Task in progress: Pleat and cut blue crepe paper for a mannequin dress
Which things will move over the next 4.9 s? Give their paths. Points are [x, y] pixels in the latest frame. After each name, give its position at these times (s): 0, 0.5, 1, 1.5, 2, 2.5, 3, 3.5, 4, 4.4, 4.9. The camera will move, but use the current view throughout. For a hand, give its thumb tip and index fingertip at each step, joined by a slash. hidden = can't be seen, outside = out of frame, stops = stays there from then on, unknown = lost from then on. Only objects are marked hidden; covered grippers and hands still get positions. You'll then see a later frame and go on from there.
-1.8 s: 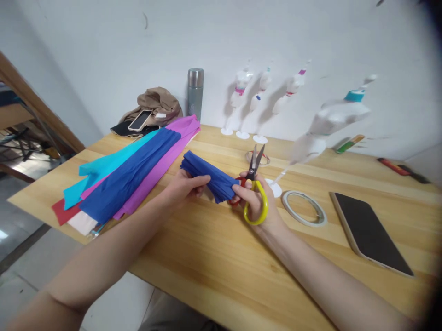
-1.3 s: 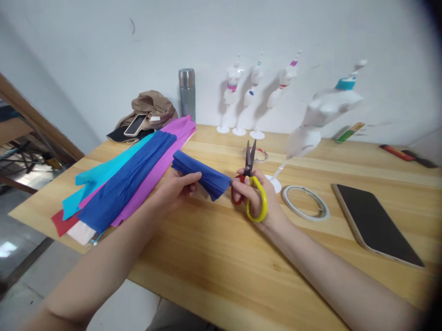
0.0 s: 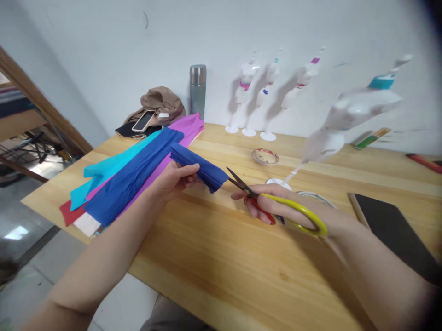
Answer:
pleated blue crepe paper piece: [200, 167] [203, 169] [203, 168] [203, 167] [203, 167] [203, 167] [203, 168] [203, 167] [204, 170] [221, 156] [240, 138]
scissors with yellow and red handles: [265, 200] [260, 203] [261, 202] [262, 202] [263, 202] [263, 202] [263, 202] [263, 202] [266, 203] [290, 196] [312, 189]
left hand: [203, 166]/[193, 172] [207, 169]/[198, 172] [207, 168]/[197, 173] [206, 168]/[198, 172] [206, 168]/[198, 173] [206, 169]/[197, 173] [206, 169]/[197, 173] [206, 168]/[197, 173] [208, 169]/[197, 173] [226, 152]/[211, 159] [247, 137]/[228, 143]

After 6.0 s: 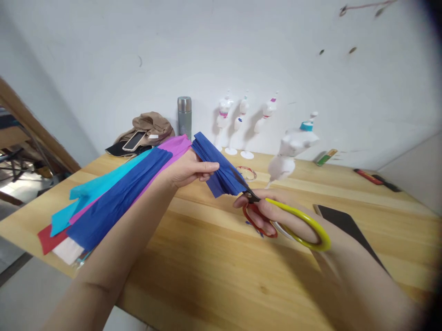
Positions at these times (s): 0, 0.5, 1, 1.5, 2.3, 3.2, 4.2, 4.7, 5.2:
pleated blue crepe paper piece: [219, 166] [219, 166] [218, 165] [219, 165] [219, 167] [219, 167] [217, 166] [212, 163] [213, 176]
scissors with yellow and red handles: [267, 205] [268, 205] [266, 205] [265, 204] [267, 205] [265, 206] [265, 207] [269, 210] [276, 210]
left hand: [224, 166]/[212, 169] [224, 165]/[213, 167] [222, 164]/[211, 166] [223, 164]/[210, 166] [225, 165]/[209, 167] [224, 167]/[210, 170] [222, 164]/[210, 167] [216, 161]/[205, 159] [217, 182]/[207, 176]
right hand: [258, 203]/[237, 204] [256, 202]/[236, 204] [251, 202]/[236, 204] [250, 203]/[236, 207] [257, 202]/[238, 206] [251, 206]/[235, 208] [255, 207]/[238, 208] [256, 213]/[242, 215] [265, 220]/[246, 215]

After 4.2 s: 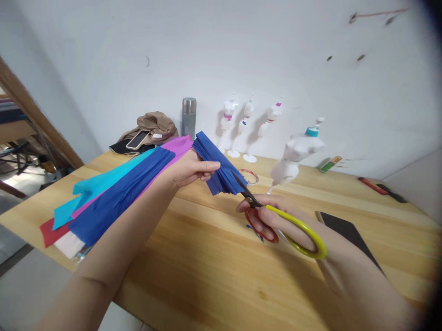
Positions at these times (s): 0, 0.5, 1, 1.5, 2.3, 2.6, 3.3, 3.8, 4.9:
pleated blue crepe paper piece: [220, 166] [215, 164] [215, 177] [215, 169] [217, 197] [214, 219] [216, 221] [221, 207] [203, 181]
scissors with yellow and red handles: [267, 210] [270, 212] [277, 213] [265, 203] [235, 245] [235, 245] [235, 245] [235, 245] [232, 235]
left hand: [225, 165]/[212, 167] [219, 161]/[208, 159] [219, 182]/[209, 176] [222, 174]/[210, 170] [218, 202]/[223, 192] unknown
right hand: [256, 209]/[239, 210] [257, 216]/[243, 216] [266, 223]/[247, 217] [245, 202]/[239, 203] [235, 214]/[216, 203] [226, 224]/[214, 205] [223, 223]/[224, 223] [235, 206]/[241, 211] [242, 241]/[237, 232]

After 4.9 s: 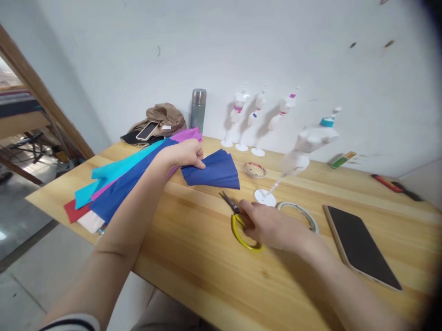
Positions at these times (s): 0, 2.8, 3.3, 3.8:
pleated blue crepe paper piece: [213, 170] [222, 191] [222, 195] [220, 196]
scissors with yellow and red handles: [240, 221] hidden [284, 215] [284, 214]
left hand: [203, 169]/[196, 164] [213, 180]/[208, 181] [214, 185]/[208, 186] [213, 186]/[208, 185]

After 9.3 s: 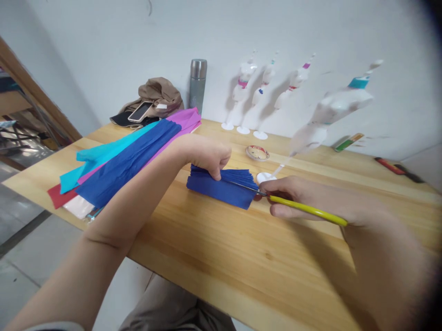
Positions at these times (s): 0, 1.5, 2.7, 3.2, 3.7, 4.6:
right hand: [267, 216]/[261, 210] [270, 216]/[263, 212] [273, 216]/[275, 215] unknown

